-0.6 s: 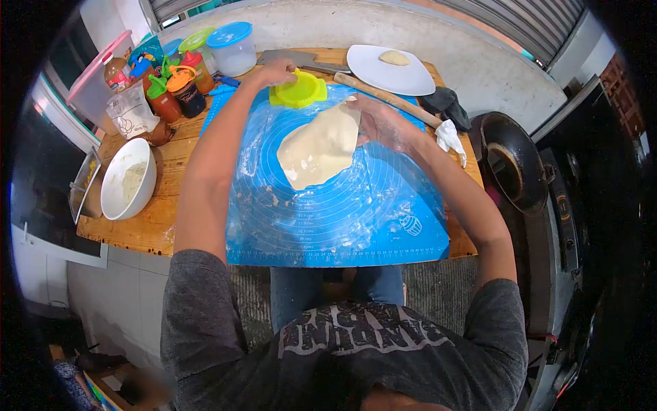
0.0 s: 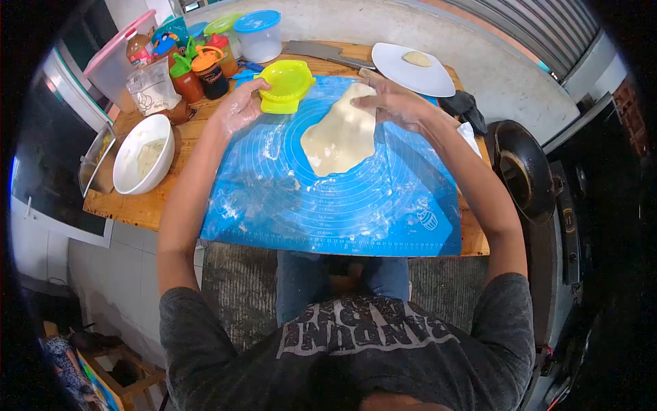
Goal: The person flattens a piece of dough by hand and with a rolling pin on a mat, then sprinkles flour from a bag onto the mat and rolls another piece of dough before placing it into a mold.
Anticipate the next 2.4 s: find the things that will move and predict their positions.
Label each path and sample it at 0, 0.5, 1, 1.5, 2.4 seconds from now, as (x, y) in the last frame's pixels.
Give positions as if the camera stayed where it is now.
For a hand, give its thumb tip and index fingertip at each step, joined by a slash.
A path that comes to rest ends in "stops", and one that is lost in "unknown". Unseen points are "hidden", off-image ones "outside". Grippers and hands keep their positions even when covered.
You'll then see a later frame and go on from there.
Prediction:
flattened sheet of dough: (342, 135) (324, 82) (355, 155) (349, 161) (329, 39)
lime green plastic mold: (285, 84) (319, 132) (351, 190) (371, 199) (322, 19)
left hand: (269, 85)/(279, 79) (301, 94)/(319, 91) (332, 154)/(350, 142) (320, 175)/(342, 146) (235, 52)/(320, 31)
right hand: (351, 102)/(347, 91) (334, 31)/(310, 14) (393, 131)/(372, 111) (398, 128)/(404, 99) (319, 118)/(302, 75)

